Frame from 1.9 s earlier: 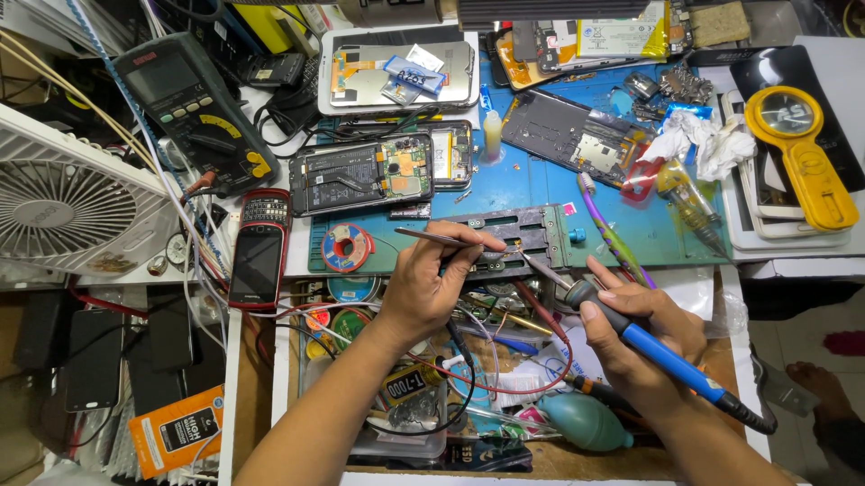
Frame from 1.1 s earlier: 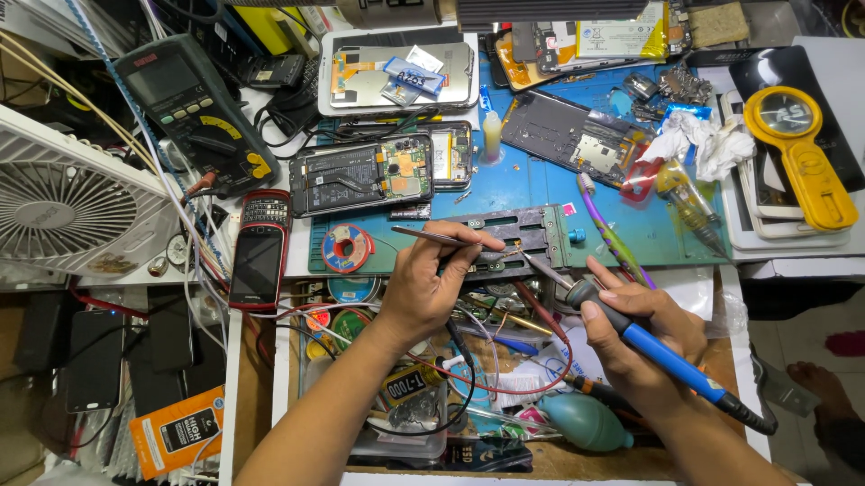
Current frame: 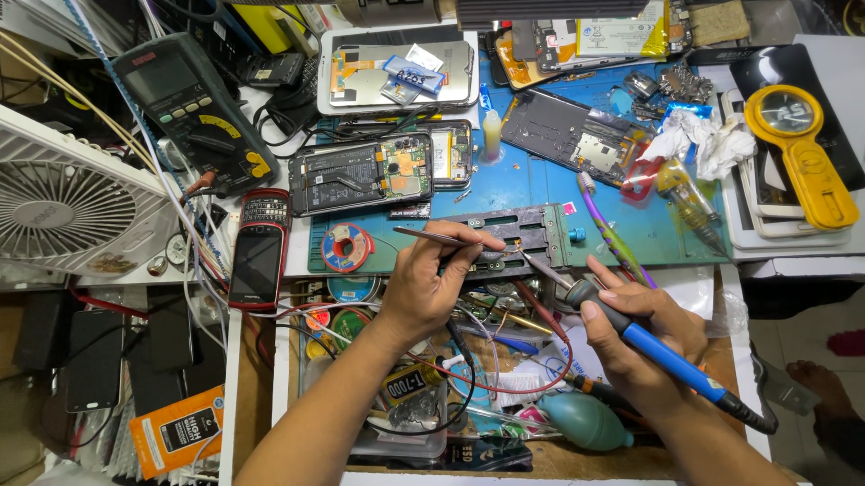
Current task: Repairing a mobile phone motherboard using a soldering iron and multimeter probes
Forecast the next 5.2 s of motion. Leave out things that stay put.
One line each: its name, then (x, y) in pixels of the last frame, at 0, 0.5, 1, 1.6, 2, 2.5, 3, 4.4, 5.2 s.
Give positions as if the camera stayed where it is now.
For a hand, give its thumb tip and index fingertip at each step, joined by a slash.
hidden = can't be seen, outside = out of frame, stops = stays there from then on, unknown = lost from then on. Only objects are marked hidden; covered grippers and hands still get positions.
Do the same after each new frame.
blue-handled soldering iron: (649, 344) (648, 345) (647, 345) (646, 346) (647, 346) (646, 346) (646, 344) outside outside
metal tweezers: (449, 242) (449, 241) (449, 241) (450, 241) (449, 241) (448, 241) (450, 240) (398, 232) (500, 357)
left hand: (474, 247)/(478, 241) (475, 248)/(479, 241) (475, 247)/(477, 242) (475, 248)/(479, 241) (474, 248)/(478, 241) (475, 248)/(477, 241) (475, 247)/(477, 240) (440, 232)/(443, 220) (508, 343)/(507, 334)
right hand: (589, 311)/(601, 302) (588, 311)/(600, 302) (589, 310)/(601, 300) (587, 309)/(600, 302) (589, 309)/(601, 302) (590, 309)/(602, 302) (588, 309)/(602, 302) outside (540, 305)/(516, 319)

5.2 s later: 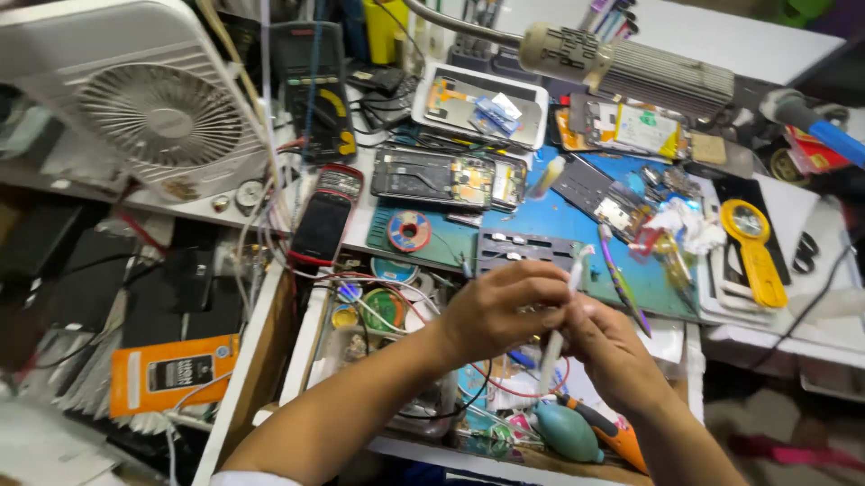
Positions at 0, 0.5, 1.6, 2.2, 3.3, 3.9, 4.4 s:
metal tweezers: (561, 324) (538, 350) (659, 252) (677, 250) stops
gray circuit board holder clamp: (527, 254) (527, 254) (527, 254) (546, 264) stops
left hand: (566, 316)/(563, 311) (569, 323)/(588, 302) (541, 285)/(542, 255) (543, 282)/(541, 257) (545, 294)/(547, 257) (545, 293)/(545, 260) (543, 289)/(540, 248)
right hand: (571, 307)/(543, 319) (601, 291)/(582, 276) (650, 277)/(651, 265) (600, 280)/(608, 271) (592, 283)/(596, 274) (591, 283)/(595, 274) (576, 295)/(576, 294)

